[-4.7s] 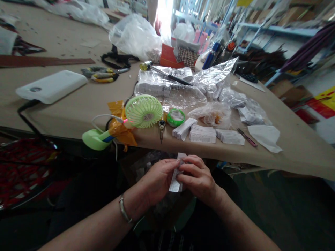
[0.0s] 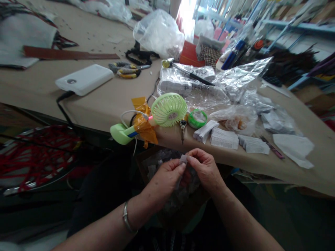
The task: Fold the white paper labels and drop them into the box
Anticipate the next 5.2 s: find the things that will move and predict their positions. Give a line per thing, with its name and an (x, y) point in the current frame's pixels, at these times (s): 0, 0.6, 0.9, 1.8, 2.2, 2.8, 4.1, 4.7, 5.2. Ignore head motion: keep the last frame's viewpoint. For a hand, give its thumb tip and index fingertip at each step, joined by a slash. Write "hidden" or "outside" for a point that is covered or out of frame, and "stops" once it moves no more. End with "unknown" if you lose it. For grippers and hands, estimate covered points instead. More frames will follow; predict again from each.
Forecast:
white paper label set: (182, 166) (183, 152) (182, 149) (179, 157) hidden hidden hidden hidden hidden
white paper label set: hidden hidden hidden hidden hidden (205, 138) (200, 168) (203, 172) (198, 171)
white paper label: hidden hidden hidden hidden hidden hidden (216, 157) (201, 180) hidden
left hand: (187, 164)/(189, 171) (180, 149)/(183, 152) (180, 147)/(183, 151) (175, 156)/(178, 157) (171, 160)/(173, 159) (179, 164)/(180, 165) (206, 161)/(209, 163) (212, 165)/(213, 166) (206, 164)/(207, 166)
right hand: (187, 157)/(188, 161) (186, 148)/(185, 151) (186, 147)/(185, 150) (196, 150)/(194, 150) (204, 121)/(201, 120) (206, 147)/(204, 145) (220, 162)/(216, 161) (208, 178)/(205, 177) (248, 160)/(249, 153)

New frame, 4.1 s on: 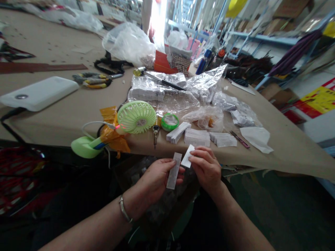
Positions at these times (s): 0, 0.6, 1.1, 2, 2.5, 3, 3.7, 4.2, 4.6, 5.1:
white paper label set: (174, 171) (176, 174) (173, 174) (170, 175) (169, 176) (172, 184) (168, 184) (164, 182) (159, 182) (158, 183)
white paper label: (187, 157) (174, 182) hidden hidden hidden hidden hidden hidden hidden hidden
left hand: (179, 162)/(183, 164) (183, 166)/(185, 167) (179, 166)/(181, 167) (177, 167)/(178, 167) (176, 167)/(177, 168) (179, 170)/(183, 176) (175, 173)/(177, 181) (169, 170)/(173, 176) (166, 170)/(169, 180) (166, 172)/(167, 181)
right hand: (192, 161)/(187, 161) (181, 179)/(176, 178) (221, 155)/(220, 148) (174, 185)/(170, 186) (173, 187)/(169, 184) (179, 175)/(171, 167) (174, 172)/(170, 160) (172, 167)/(170, 162) (163, 166)/(163, 168) (164, 169)/(160, 160)

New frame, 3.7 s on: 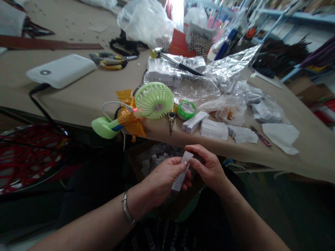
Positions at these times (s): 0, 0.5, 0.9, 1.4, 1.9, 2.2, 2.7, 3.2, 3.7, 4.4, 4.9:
white paper label set: (182, 172) (178, 169) (173, 168) (173, 169) (172, 168) (169, 163) (170, 145) (170, 143) (170, 141) (162, 162) hidden
left hand: (190, 162)/(191, 170) (185, 159)/(188, 165) (182, 158)/(184, 168) (181, 160)/(182, 169) (180, 158)/(180, 170) (177, 154)/(178, 163) (172, 147)/(176, 150) (168, 140)/(172, 144) (167, 138)/(171, 143) (164, 148)/(167, 144) (172, 154)/(175, 156)
right hand: (189, 161)/(185, 149) (187, 156)/(185, 150) (178, 154)/(178, 156) (179, 157)/(176, 148) (178, 155)/(175, 152) (175, 149)/(176, 150) (173, 143)/(172, 145) (172, 140)/(172, 142) (173, 138)/(173, 140) (192, 141)/(192, 137) (195, 139)/(193, 139)

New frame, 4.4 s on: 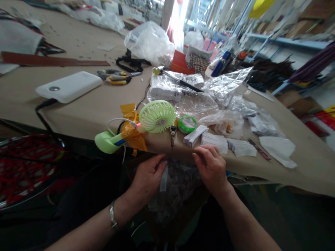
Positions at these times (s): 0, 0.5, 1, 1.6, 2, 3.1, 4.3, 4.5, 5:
white paper label set: hidden (196, 144) (187, 165) (187, 176) (189, 178) (185, 181) (181, 182) (184, 186) (183, 195)
white paper label: hidden hidden hidden (216, 150) (186, 187) hidden hidden hidden hidden
left hand: (166, 162)/(169, 158) (174, 168)/(177, 170) (191, 163)/(193, 164) (191, 166)/(195, 170) (197, 169)/(197, 172) (190, 169)/(193, 173) (187, 170)/(191, 174) (190, 173)/(195, 179) (191, 182)/(194, 189)
right hand: (194, 156)/(194, 152) (197, 154)/(195, 153) (203, 172)/(198, 166) (216, 158)/(212, 157) (192, 185)/(188, 189) (244, 163)/(242, 161) (194, 180)/(194, 172) (193, 169)/(193, 170) (190, 174)/(191, 176)

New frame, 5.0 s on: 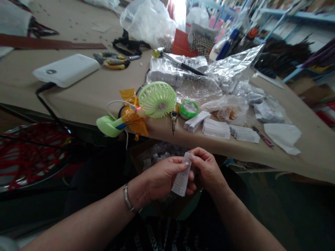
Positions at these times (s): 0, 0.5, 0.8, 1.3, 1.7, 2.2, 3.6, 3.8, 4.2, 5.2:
white paper label set: (182, 175) (179, 179) (178, 175) (180, 181) (176, 174) (173, 172) (168, 166) (170, 157) (171, 142) (172, 136)
left hand: (190, 164)/(193, 170) (188, 167)/(191, 175) (188, 165)/(190, 172) (192, 170)/(192, 179) (187, 165)/(186, 172) (182, 161)/(183, 171) (177, 156)/(179, 165) (177, 153)/(178, 162) (173, 143)/(176, 148) (170, 136)/(172, 144)
right hand: (190, 156)/(190, 159) (188, 159)/(188, 162) (187, 164)/(181, 153) (189, 172)/(181, 165) (186, 164)/(183, 151) (184, 160)/(182, 146) (175, 151)/(176, 153) (174, 147)/(175, 150) (175, 140)/(175, 142) (175, 136)/(174, 138)

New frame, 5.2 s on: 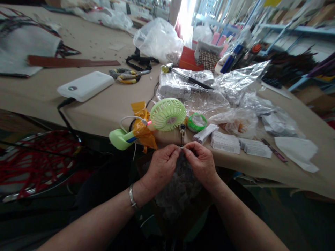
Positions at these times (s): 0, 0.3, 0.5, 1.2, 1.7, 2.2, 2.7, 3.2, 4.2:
white paper label: hidden hidden hidden (204, 147) (194, 169) (194, 171) (192, 172) (193, 174) (199, 177)
white paper label: hidden hidden hidden hidden hidden (217, 149) (219, 146) (220, 149) (197, 189)
left hand: (179, 150)/(182, 158) (180, 155)/(182, 162) (177, 159)/(180, 160) (194, 160)/(197, 164) (200, 161)/(202, 163) (199, 163)/(201, 165) (197, 164)/(199, 166) (199, 166)/(200, 169) (209, 171)/(209, 170)
right hand: (185, 150)/(184, 152) (186, 158)/(186, 157) (201, 157)/(200, 154) (207, 161)/(203, 161) (218, 156)/(220, 145) (223, 152)/(220, 150) (222, 151)/(220, 148) (223, 153)/(220, 152) (204, 186)/(196, 184)

